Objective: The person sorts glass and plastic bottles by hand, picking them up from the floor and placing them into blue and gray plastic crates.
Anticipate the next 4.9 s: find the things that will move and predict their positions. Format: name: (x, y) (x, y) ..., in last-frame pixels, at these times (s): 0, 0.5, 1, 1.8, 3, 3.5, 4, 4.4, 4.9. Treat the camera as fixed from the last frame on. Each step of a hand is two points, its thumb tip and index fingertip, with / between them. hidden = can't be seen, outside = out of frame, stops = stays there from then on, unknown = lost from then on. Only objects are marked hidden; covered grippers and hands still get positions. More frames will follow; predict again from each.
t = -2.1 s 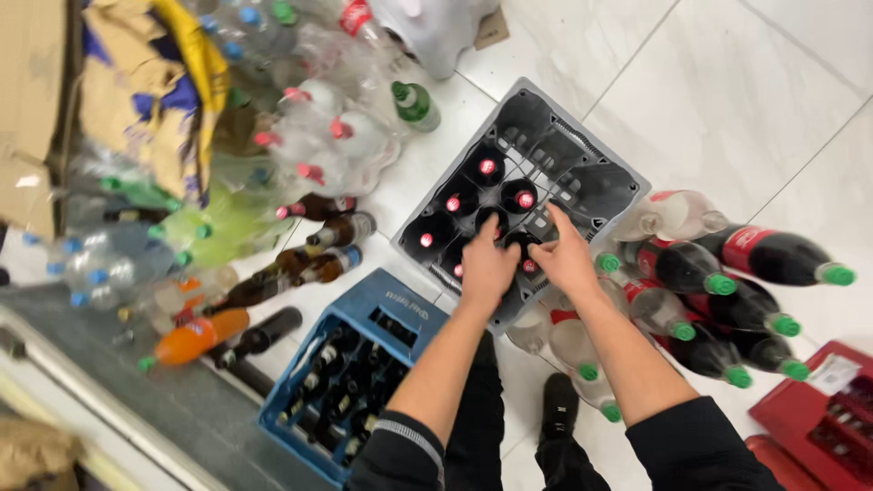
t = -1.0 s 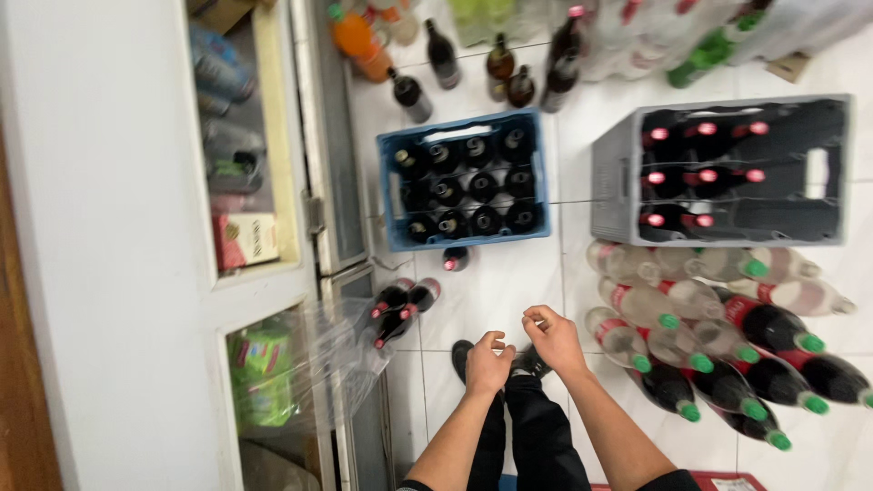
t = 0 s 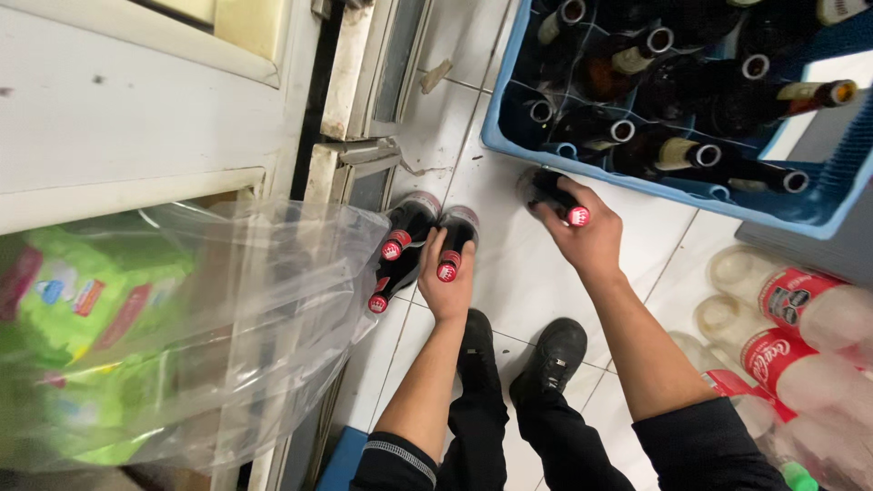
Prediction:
dark glass bottle with red cap: (555, 198) (555, 223) (761, 373) outside outside outside outside outside outside
dark glass bottle with red cap: (456, 240) (458, 247) (590, 352) outside outside outside outside outside outside
left hand: (471, 242)/(440, 226) (471, 259)/(454, 242) (661, 402)/(646, 359) unknown
right hand: (533, 211)/(561, 179) (550, 230)/(556, 227) (803, 410)/(823, 394) outside outside outside outside outside outside

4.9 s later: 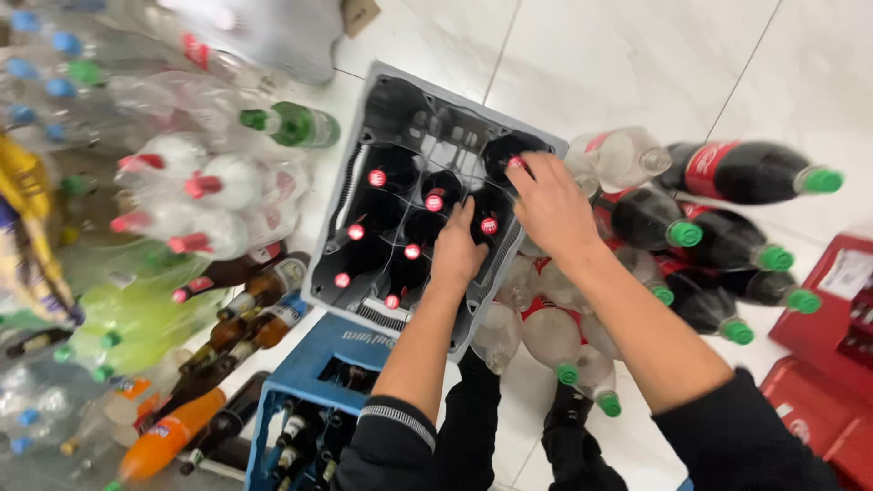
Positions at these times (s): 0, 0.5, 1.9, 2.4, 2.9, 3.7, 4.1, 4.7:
dark glass bottle with red cap: outside outside outside outside outside outside (412, 302) (429, 175)
dark glass bottle with red cap: outside outside outside outside outside outside (326, 326) (357, 163)
left hand: (487, 249)/(471, 200) (528, 468)/(523, 441) outside outside outside outside (350, 342)/(335, 297) (382, 169)/(373, 146)
right hand: (523, 198)/(516, 176) (566, 452)/(567, 447) outside outside outside outside (376, 342)/(391, 306) (405, 186)/(417, 163)

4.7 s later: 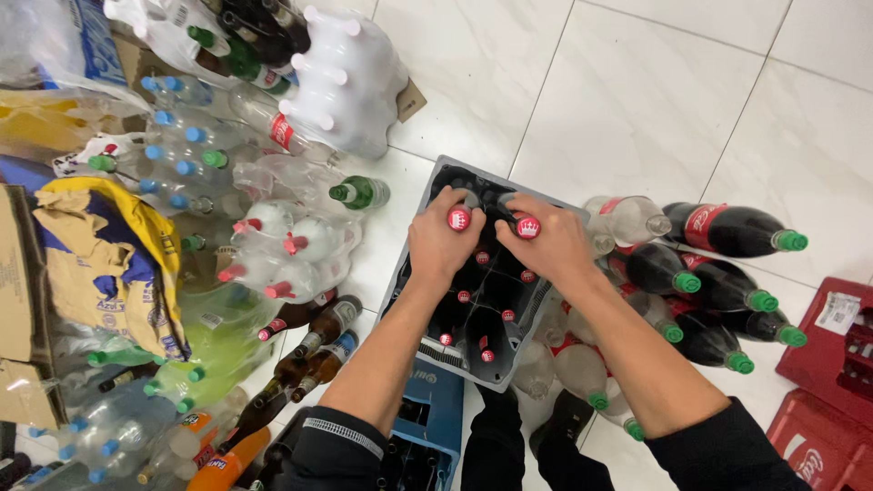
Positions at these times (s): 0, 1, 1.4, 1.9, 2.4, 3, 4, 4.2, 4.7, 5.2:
dark glass bottle with red cap: (516, 215) (495, 210) (494, 214) (493, 210) (493, 210) (493, 210) hidden hidden hidden hidden
dark glass bottle with red cap: (460, 207) (455, 194) (453, 198) (441, 191) (447, 198) (447, 198) (447, 198) hidden hidden hidden
left hand: (482, 212)/(470, 195) (479, 199)/(462, 182) (478, 196)/(459, 183) (467, 204)/(430, 190) (492, 244)/(474, 230) (535, 471)/(529, 448) outside outside outside outside
right hand: (501, 224)/(510, 207) (483, 219)/(487, 201) (484, 216)/(488, 201) (484, 228)/(492, 202) (498, 259)/(499, 230) (556, 431)/(553, 421) outside outside outside outside

